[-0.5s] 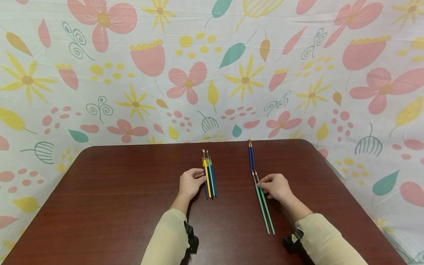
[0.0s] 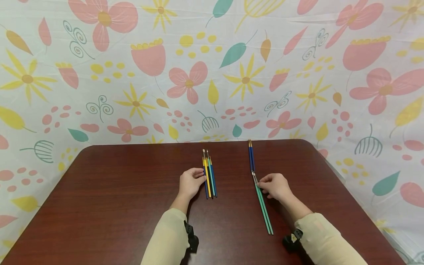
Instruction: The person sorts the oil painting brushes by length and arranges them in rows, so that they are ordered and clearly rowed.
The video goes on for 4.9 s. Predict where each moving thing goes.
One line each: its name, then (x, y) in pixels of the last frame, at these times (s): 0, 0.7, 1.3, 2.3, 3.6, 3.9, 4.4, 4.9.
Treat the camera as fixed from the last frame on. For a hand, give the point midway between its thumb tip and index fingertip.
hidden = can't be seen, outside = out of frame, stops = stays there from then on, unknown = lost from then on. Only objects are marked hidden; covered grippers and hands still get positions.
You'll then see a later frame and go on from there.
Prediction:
right hand: (265, 184) (262, 175) (247, 164) (233, 157) (223, 158) (220, 160) (216, 164) (216, 164)

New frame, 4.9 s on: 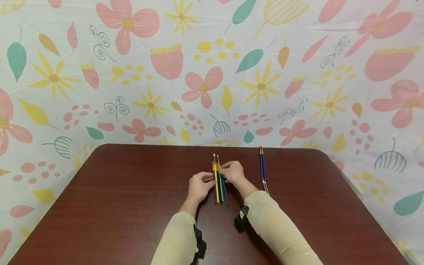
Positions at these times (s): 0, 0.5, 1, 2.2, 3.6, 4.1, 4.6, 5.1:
short blue paintbrush: (224, 183) (226, 182) (230, 182) (250, 177) (267, 167) (268, 165) (267, 163) (266, 162)
right hand: (226, 169) (230, 166) (235, 165) (257, 162) (274, 158) stops

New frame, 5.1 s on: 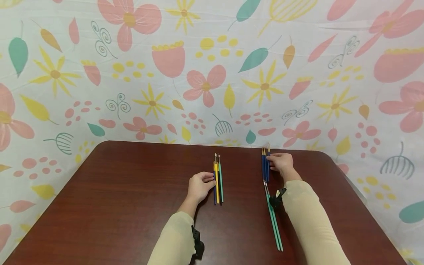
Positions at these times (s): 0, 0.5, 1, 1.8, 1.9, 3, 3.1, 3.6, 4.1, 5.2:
right hand: (276, 156) (275, 157) (275, 157) (276, 157) (276, 157) (261, 158) (259, 158) (247, 162) (238, 164) (229, 167)

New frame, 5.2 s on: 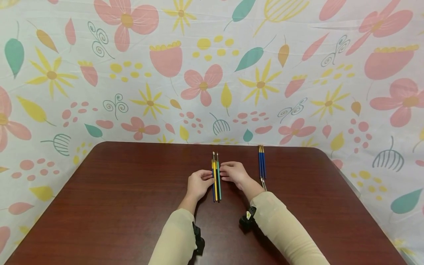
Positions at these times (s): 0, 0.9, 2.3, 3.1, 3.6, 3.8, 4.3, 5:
long green paintbrush: (219, 177) (219, 176) (224, 177) (239, 176) (253, 178) (257, 179) (272, 185) (277, 200)
right hand: (228, 165) (225, 166) (228, 166) (244, 165) (259, 164) (264, 165) (277, 170) (282, 184)

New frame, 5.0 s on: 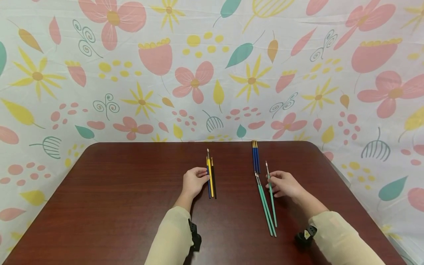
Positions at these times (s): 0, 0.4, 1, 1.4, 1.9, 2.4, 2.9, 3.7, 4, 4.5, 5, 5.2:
long green paintbrush: (271, 194) (271, 199) (269, 203) (269, 204) (268, 205) (268, 205) (263, 184) stops
right hand: (275, 178) (274, 183) (270, 186) (270, 189) (269, 189) (269, 187) (270, 183) (253, 169) (245, 166) (232, 164) (224, 165) (222, 165)

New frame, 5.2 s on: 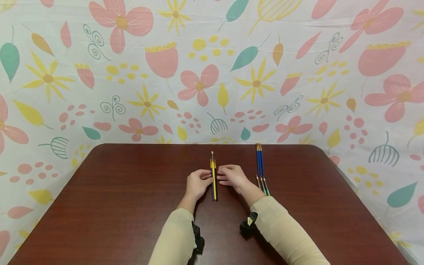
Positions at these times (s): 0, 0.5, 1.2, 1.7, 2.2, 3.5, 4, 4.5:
thin black paintbrush: (217, 180) (216, 180) (217, 180) (217, 179) (220, 178) (240, 175) (249, 172) (259, 167)
right hand: (226, 168) (224, 170) (221, 170) (220, 170) (224, 167) (247, 164) (256, 164) (266, 162)

